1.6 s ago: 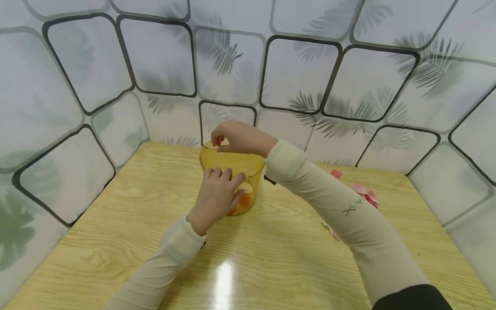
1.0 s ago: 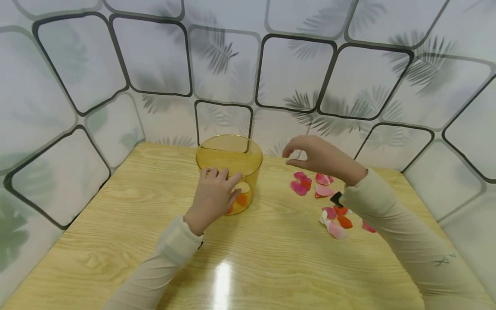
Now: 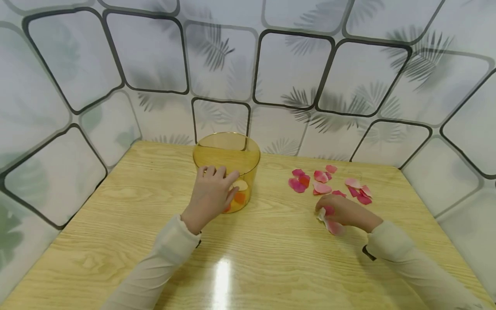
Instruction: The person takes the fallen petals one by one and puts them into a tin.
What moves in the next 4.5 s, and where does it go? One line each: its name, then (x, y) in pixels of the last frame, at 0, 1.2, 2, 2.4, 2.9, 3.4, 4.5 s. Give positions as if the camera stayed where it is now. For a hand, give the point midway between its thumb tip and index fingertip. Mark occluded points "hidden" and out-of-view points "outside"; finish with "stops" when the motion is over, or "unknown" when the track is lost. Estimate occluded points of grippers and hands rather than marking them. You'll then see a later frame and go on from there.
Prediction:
white petal: (321, 214) (318, 185) (255, 147) (236, 156) hidden hidden hidden
right hand: (320, 215) (316, 187) (257, 149) (241, 158) (240, 164) (265, 158) (321, 185)

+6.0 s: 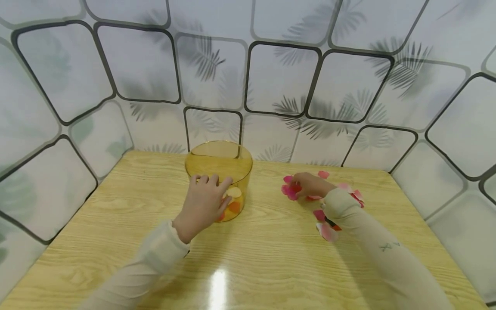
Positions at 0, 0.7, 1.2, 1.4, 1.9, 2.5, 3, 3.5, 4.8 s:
magenta petal: (290, 189) (293, 189) (280, 166) (267, 146) (213, 147) hidden hidden hidden hidden
right hand: (292, 193) (294, 196) (280, 169) (263, 151) (211, 154) (223, 161) (277, 175) (285, 191) (293, 197)

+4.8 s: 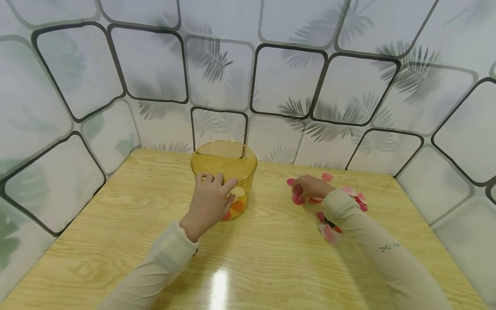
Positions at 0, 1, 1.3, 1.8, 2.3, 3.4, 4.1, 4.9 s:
magenta petal: (297, 198) (290, 181) (278, 160) (242, 158) hidden hidden hidden hidden
right hand: (297, 198) (288, 180) (278, 162) (242, 159) (232, 168) (323, 194) (317, 182) (317, 186)

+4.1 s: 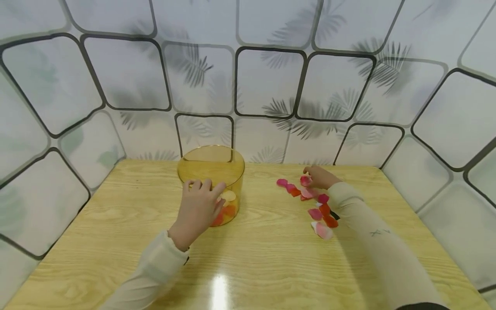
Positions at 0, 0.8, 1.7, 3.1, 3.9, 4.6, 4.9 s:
coral pink petal: (305, 181) (304, 181) (306, 181) (307, 184) (254, 151) hidden hidden
right hand: (305, 180) (306, 183) (309, 179) (308, 179) (256, 146) (217, 159) (221, 158)

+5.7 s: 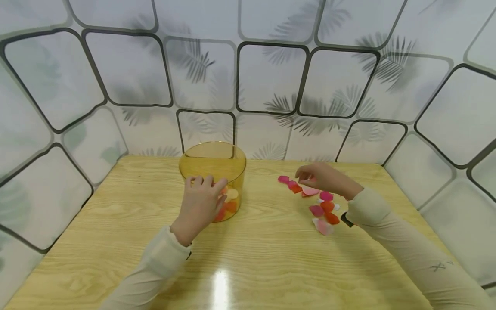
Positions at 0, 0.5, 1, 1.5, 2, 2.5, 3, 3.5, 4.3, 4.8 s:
deep pink petal: (316, 210) (316, 210) (315, 210) (315, 208) (316, 208) (318, 207) (296, 173) (240, 151) hidden hidden
right hand: (297, 182) (314, 207) (314, 211) (314, 212) (315, 211) (317, 206) (294, 175) (240, 153) (241, 159) (296, 193)

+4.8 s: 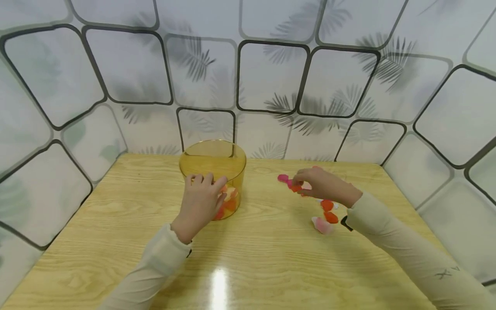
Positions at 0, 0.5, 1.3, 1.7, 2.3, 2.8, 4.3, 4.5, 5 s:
pale pink petal: (322, 226) (321, 224) (325, 223) (323, 221) (323, 217) (284, 158) hidden hidden hidden
right hand: (296, 192) (316, 223) (324, 222) (325, 221) (324, 216) (285, 163) (220, 158) (234, 162) (293, 192)

